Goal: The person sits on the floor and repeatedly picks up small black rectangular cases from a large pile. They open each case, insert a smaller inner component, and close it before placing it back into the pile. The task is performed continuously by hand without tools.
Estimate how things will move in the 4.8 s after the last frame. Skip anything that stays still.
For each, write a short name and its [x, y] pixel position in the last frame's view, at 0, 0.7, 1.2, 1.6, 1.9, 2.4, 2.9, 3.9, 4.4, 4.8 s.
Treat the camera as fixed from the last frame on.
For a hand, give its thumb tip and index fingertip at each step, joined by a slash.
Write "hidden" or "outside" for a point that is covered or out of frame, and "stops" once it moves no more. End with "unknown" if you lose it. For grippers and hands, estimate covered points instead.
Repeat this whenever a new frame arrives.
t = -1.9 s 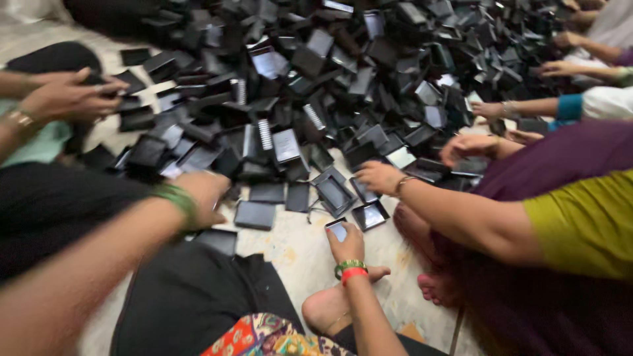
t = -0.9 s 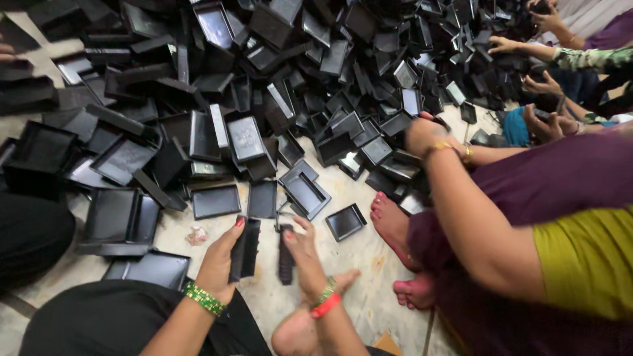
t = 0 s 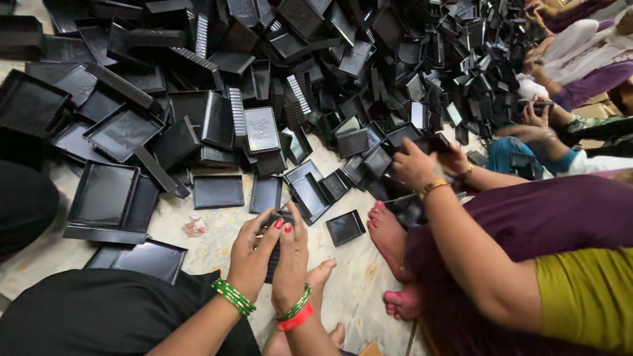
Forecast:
black plastic case half: [271, 242] [256, 282] [246, 313] stops
black ribbed case half: [279, 240] [257, 286] hidden hidden hidden hidden hidden hidden hidden hidden
black ribbed case half: [310, 192] [310, 192] [303, 205] [306, 228] [320, 206] [303, 228] [322, 225] [298, 216] [282, 228] [292, 252]
black plastic case half: hidden hidden hidden [293, 237] [253, 249] [253, 249] [284, 238] [288, 211] [278, 221] [282, 248]
left hand: [276, 228]/[274, 213] [263, 249]/[234, 251] [285, 217]/[271, 189] [291, 225]/[288, 217] [289, 244]/[272, 225] [286, 259]/[289, 251] [294, 246]/[289, 243] [291, 208]/[295, 197] [281, 195]/[281, 195] [282, 207]/[266, 205]
right hand: [289, 228]/[289, 206] [262, 259]/[268, 266] [296, 187]/[314, 174] [301, 211]/[306, 204] [325, 200]/[329, 193] [293, 231]/[318, 209] [313, 223]/[322, 214] [301, 212]/[309, 194] [309, 220]/[291, 211] [328, 249]/[291, 227]

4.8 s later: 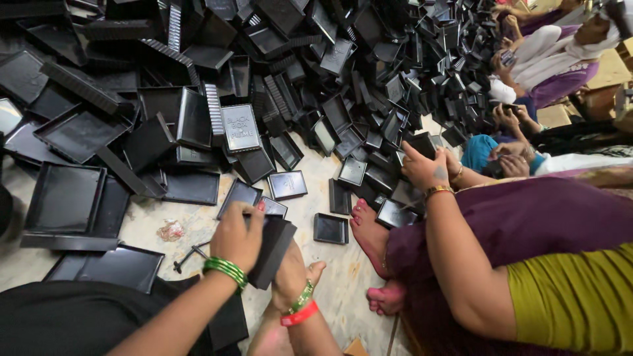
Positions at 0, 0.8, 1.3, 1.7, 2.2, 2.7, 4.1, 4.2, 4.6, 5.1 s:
black ribbed case half: [274, 253] [287, 229] [282, 221] [268, 241] [238, 325] hidden hidden hidden hidden hidden
black plastic case half: [264, 250] [272, 224] [272, 221] [265, 241] [236, 326] hidden hidden hidden hidden hidden
glossy black case half: [273, 210] [273, 210] [273, 210] [273, 210] [273, 210] [262, 213] [260, 304] [230, 331] hidden hidden
glossy black case half: [287, 185] [287, 185] [287, 185] [287, 185] [287, 185] [294, 207] [269, 297] [241, 321] hidden hidden
black plastic case half: [239, 199] [239, 199] [239, 199] [239, 199] [239, 199] [239, 199] [239, 199] [239, 199] [242, 192] [252, 202]
left hand: [263, 206]/[246, 205] [286, 223]/[266, 211] [278, 216]/[266, 208] [273, 214]/[246, 223] [280, 237]/[276, 211] [277, 246]/[270, 213] [269, 261]/[247, 253] [246, 224]/[225, 214] [262, 221]/[242, 183] [257, 225]/[239, 192]
right hand: [311, 248]/[273, 228] [300, 220]/[300, 197] [291, 225]/[292, 199] [280, 244]/[281, 235] [298, 230]/[297, 217] [291, 221]/[308, 200] [281, 264]/[284, 255] [263, 277]/[271, 267] [252, 173]/[277, 149] [252, 143]/[263, 127]

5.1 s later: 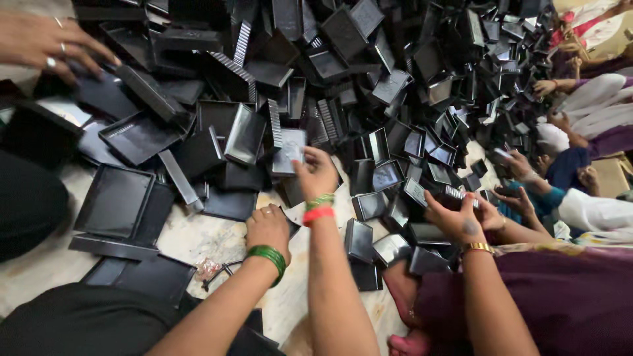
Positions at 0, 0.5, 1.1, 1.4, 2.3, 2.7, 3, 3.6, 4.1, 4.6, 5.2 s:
black plastic case half: [285, 223] [319, 234] [325, 239] [334, 241] [327, 261] [254, 341] hidden hidden hidden hidden hidden
black ribbed case half: hidden [294, 254] [330, 243] [337, 243] [330, 262] [251, 340] hidden hidden hidden hidden hidden
embossed black case half: [289, 151] [272, 146] [249, 138] [249, 138] [249, 138] [249, 138] [254, 136] [295, 173] [316, 229] [314, 259] [318, 256]
black ribbed case half: hidden hidden hidden hidden hidden hidden hidden [320, 183] [335, 241] [324, 248] [344, 246]
left hand: [283, 244]/[270, 208] [313, 217]/[318, 231] [330, 212]/[317, 200] [342, 232]/[323, 201] [338, 226]/[310, 228] [294, 169]/[257, 149] [277, 161]/[237, 121] [309, 191]/[285, 157] [320, 232]/[307, 185] [316, 222]/[321, 209] [320, 228]/[324, 202]
right hand: [293, 161]/[305, 146] [278, 254]/[292, 247] [353, 231]/[336, 217] [360, 232]/[346, 209] [336, 252]/[335, 235] [283, 332]/[278, 307] [298, 171]/[315, 157] [310, 191]/[318, 180] [362, 232]/[349, 212] [331, 247]/[353, 207] [339, 252]/[367, 210]

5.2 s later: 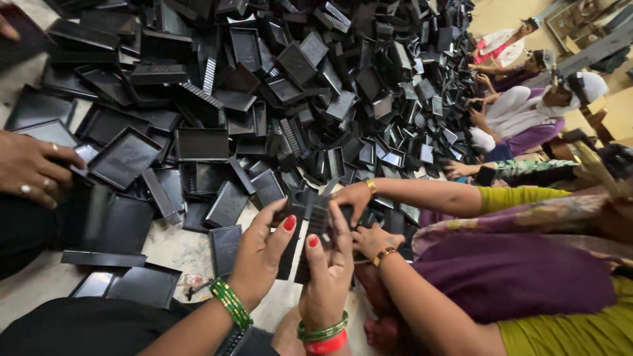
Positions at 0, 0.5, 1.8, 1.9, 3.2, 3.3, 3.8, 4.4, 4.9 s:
embossed black case half: [290, 237] [300, 238] [261, 254] [259, 252] [297, 242] [296, 247] [291, 253] [287, 248] [290, 246]
black ribbed case half: [313, 237] [315, 236] [268, 257] [265, 254] [302, 242] [299, 246] [293, 253] [286, 249] [291, 246]
left hand: [291, 224]/[292, 205] [303, 231]/[298, 210] [240, 192]/[258, 227] [243, 192]/[253, 224] [284, 230]/[291, 222] [284, 231]/[293, 225] [276, 227]/[286, 223] [261, 229]/[274, 226] [282, 226]/[293, 222]
right hand: [308, 240]/[329, 204] [321, 240]/[333, 205] [257, 279]/[275, 237] [254, 277]/[274, 237] [287, 268]/[311, 229] [284, 276]/[310, 233] [287, 282]/[310, 225] [271, 282]/[299, 225] [276, 255]/[309, 214]

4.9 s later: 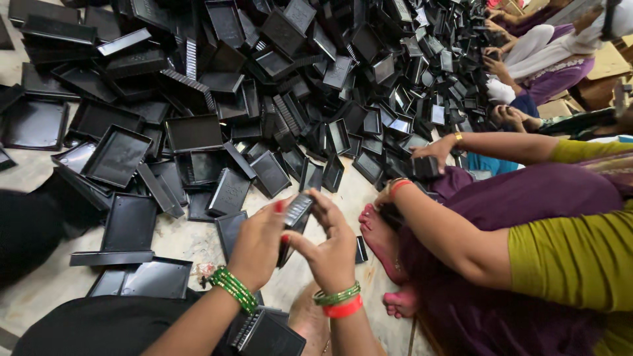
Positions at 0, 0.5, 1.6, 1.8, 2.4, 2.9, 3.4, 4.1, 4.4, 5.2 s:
embossed black case half: [291, 225] [324, 285] hidden hidden hidden hidden hidden hidden hidden hidden
black ribbed case half: [297, 225] [328, 285] hidden hidden hidden hidden hidden hidden hidden hidden
black ribbed case half: [228, 194] [228, 194] [198, 179] [224, 206] [280, 199] [292, 199] [330, 251] hidden hidden hidden
black plastic case half: [269, 175] [269, 175] [265, 164] [285, 212] [300, 209] [300, 199] [334, 252] hidden hidden hidden
black plastic case half: hidden hidden hidden hidden [178, 187] [178, 187] [178, 187] [181, 177] [196, 172] [289, 204]
black ribbed case half: hidden hidden hidden hidden hidden [278, 185] [278, 185] [278, 185] [259, 182] [308, 202]
left hand: [284, 206]/[296, 201] [332, 270]/[322, 265] [236, 178]/[218, 161] [249, 199]/[242, 182] [281, 196]/[281, 183] [295, 205]/[296, 188] [329, 256]/[317, 252] [213, 181]/[162, 172] [221, 184]/[182, 169] [293, 208]/[290, 180]
right hand: [283, 236]/[313, 191] [353, 241]/[337, 254] [257, 168]/[269, 165] [289, 219]/[293, 212] [314, 205]/[308, 186] [308, 205]/[316, 177] [355, 225]/[342, 237] [241, 194]/[219, 152] [247, 180]/[242, 138] [308, 202]/[306, 179]

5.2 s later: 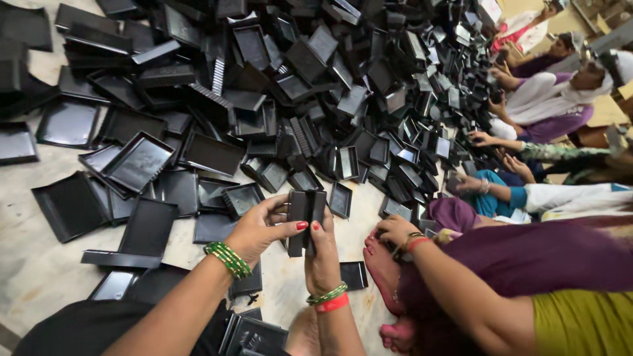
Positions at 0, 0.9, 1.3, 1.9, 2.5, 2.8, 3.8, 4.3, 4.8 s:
black plastic case half: [297, 223] [230, 183] [293, 227] [299, 222] [285, 224] [295, 242] [265, 343] hidden hidden
black ribbed case half: [315, 222] [268, 188] [303, 227] [311, 221] [290, 226] [299, 244] [267, 345] hidden hidden
embossed black case half: hidden hidden hidden [222, 180] [222, 180] [222, 180] [224, 177] [302, 229] [277, 218]
black plastic case half: hidden hidden hidden hidden hidden hidden [289, 239] [322, 244] [313, 242]
left hand: [301, 228]/[299, 199] [241, 187]/[222, 165] [293, 218]/[298, 212] [305, 223]/[307, 199] [299, 207]/[279, 198] [307, 217]/[279, 217] [237, 191]/[237, 190] [294, 209]/[295, 218] [252, 173]/[260, 189]
right hand: [316, 223]/[315, 199] [274, 182]/[269, 175] [314, 206]/[295, 201] [320, 213]/[303, 201] [314, 221]/[295, 210] [300, 242]/[307, 243] [275, 244]/[299, 217] [333, 232]/[322, 222] [336, 228]/[309, 210]

